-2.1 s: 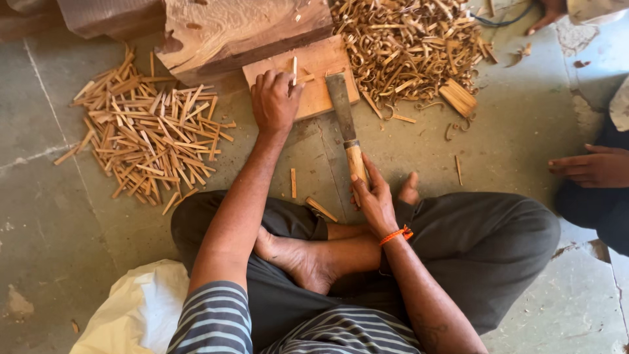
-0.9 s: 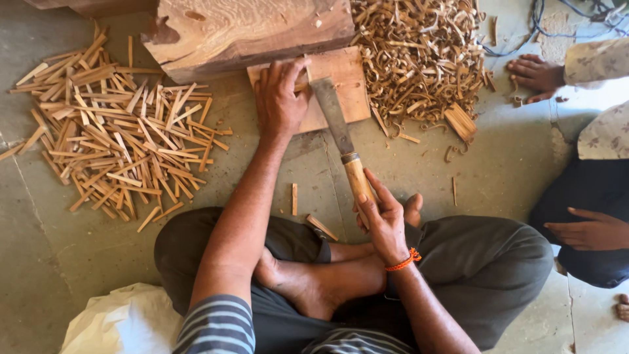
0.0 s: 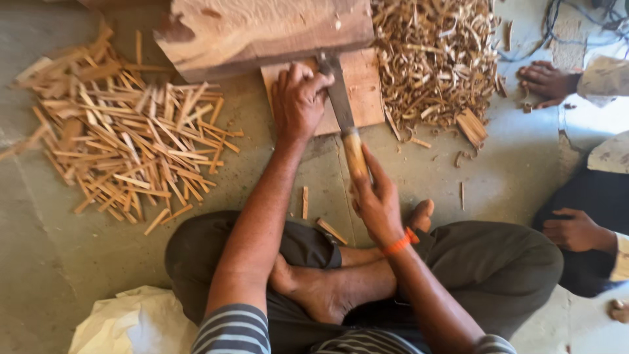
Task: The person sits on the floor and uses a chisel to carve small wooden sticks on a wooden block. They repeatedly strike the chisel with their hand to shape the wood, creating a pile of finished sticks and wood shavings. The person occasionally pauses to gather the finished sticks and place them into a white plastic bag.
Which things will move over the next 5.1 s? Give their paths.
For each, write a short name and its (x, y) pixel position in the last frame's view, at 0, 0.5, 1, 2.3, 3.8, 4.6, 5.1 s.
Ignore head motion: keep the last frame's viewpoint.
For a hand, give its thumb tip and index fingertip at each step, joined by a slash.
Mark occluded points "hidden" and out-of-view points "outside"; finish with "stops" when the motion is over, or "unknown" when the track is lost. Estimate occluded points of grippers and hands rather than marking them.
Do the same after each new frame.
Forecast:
chisel with wooden handle: (348, 128) (380, 140) (380, 157) (366, 157) (365, 152) (345, 135) (339, 129)
left hand: (328, 89)/(328, 82) (329, 93)/(325, 83) (330, 98)/(323, 78) (320, 95)/(317, 84) (321, 89)/(317, 82) (318, 88)/(322, 79) (315, 89)/(319, 76)
right hand: (357, 177)/(363, 152) (384, 190)/(389, 163) (388, 209)/(396, 181) (378, 210)/(384, 181) (373, 202)/(379, 174) (362, 183)/(365, 156) (353, 171)/(357, 144)

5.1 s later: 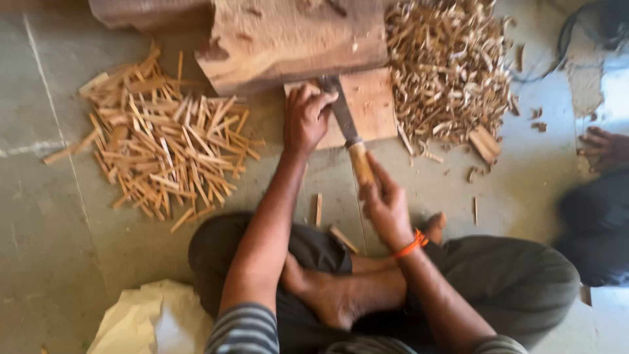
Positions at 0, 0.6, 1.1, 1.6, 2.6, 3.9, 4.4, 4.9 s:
chisel with wooden handle: (353, 141) (385, 161) (389, 165) (389, 161) (390, 153) (469, 183) (524, 199) (474, 168)
short flat wooden stick: (318, 209) (318, 209) (318, 209) (320, 178) (329, 176) stops
left hand: (331, 104)/(335, 92) (238, 133)/(233, 129) (314, 182)/(308, 182) (313, 173)/(317, 171) (322, 156)/(325, 152) (337, 262)/(335, 254) (380, 246)/(383, 238) outside
right hand: (367, 180)/(370, 155) (386, 203)/(393, 176) (381, 205)/(395, 175) (381, 203)/(396, 172) (380, 195)/(399, 163) (448, 232)/(463, 193) (495, 241)/(511, 212) (450, 215)/(456, 192)

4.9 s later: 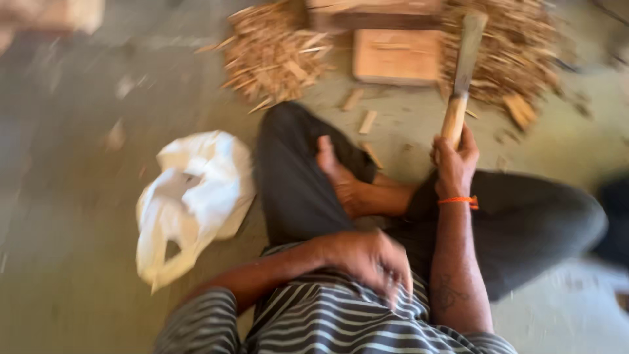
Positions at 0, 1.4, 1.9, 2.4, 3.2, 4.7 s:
chisel with wooden handle: (459, 93) (395, 109) stops
white plastic bag: (194, 202) (188, 209) (144, 191) (133, 174) (198, 186) (361, 115)
left hand: (393, 289)/(404, 284) (227, 239)/(225, 230) (203, 212)/(185, 184) (138, 183)/(129, 177) (177, 171)/(173, 165) (358, 104)/(358, 93)
right hand: (438, 136)/(447, 122) (253, 191)/(236, 151) (228, 170)/(210, 148) (219, 143)/(211, 109) (332, 117)/(331, 96) (399, 56)/(390, 46)

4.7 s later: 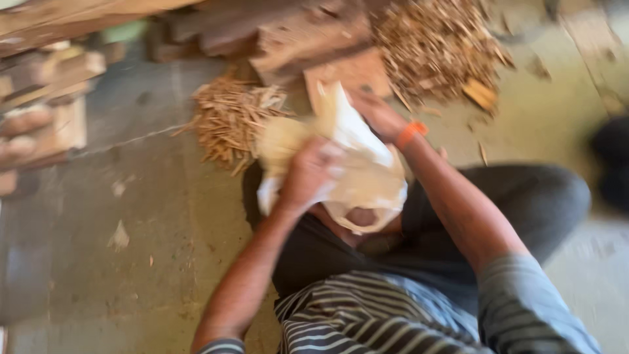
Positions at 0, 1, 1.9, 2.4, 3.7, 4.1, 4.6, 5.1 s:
white plastic bag: (334, 162) (336, 149) (330, 101) (375, 47) (141, 253) stops
left hand: (330, 153)/(327, 144) (273, 95)/(275, 97) (249, 55)/(253, 58) (292, 87)/(270, 50) (245, 192)/(246, 188) (312, 84)/(306, 87) (334, 76)/(335, 77) (323, 158)/(321, 157)
right hand: (350, 103)/(341, 97) (395, 122)/(392, 117) (384, 74)/(374, 66) outside (376, 151)/(383, 132) (379, 156)/(382, 133) (370, 163)/(374, 137) (370, 148)/(377, 132)

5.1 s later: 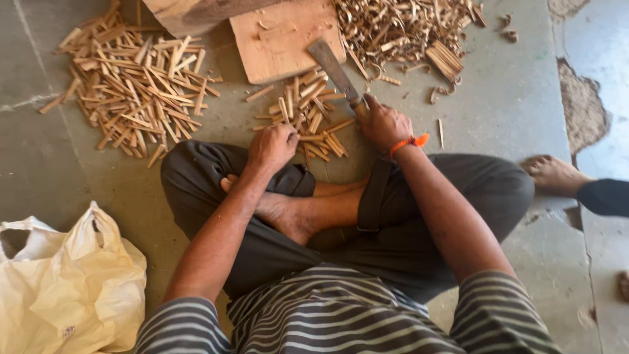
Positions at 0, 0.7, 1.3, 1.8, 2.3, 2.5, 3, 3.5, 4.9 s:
left hand: (298, 130)/(294, 128) (303, 104)/(302, 104) (317, 117)/(315, 111) (325, 122)/(329, 114) (308, 111)/(309, 105) (312, 115)/(312, 109) (297, 115)/(296, 100) (175, 101)/(177, 99) (297, 156)/(296, 149)
right hand: (357, 118)/(367, 94) (358, 127)/(366, 99) (361, 128)/(366, 99) (350, 120)/(347, 115) (347, 132)/(347, 130) (347, 134)/(349, 127) (319, 143)/(320, 137) (329, 144)/(328, 137) (334, 133)/(328, 125)

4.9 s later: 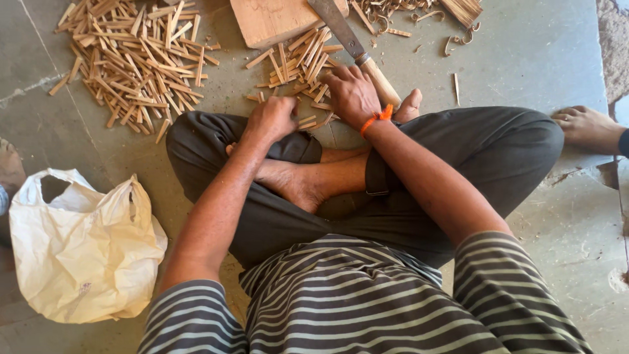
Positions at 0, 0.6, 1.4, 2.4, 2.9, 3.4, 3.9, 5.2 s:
small bunch of wooden sticks: hidden hidden hidden hidden (370, 48) (372, 60) (374, 70) (338, 79)
left hand: (295, 119)/(293, 112) (298, 112)/(295, 106) (278, 60)/(278, 64) (287, 62)/(281, 48) (323, 77)/(323, 81) (323, 81)/(321, 79) (330, 82)/(327, 83) (328, 57)/(344, 57)
right hand: (331, 92)/(325, 83) (335, 83)/(333, 81) (341, 82)/(329, 72) (346, 85)/(340, 70) (365, 56)/(363, 51) (357, 67)/(347, 65) (359, 78)/(357, 74) (351, 83)/(340, 63)

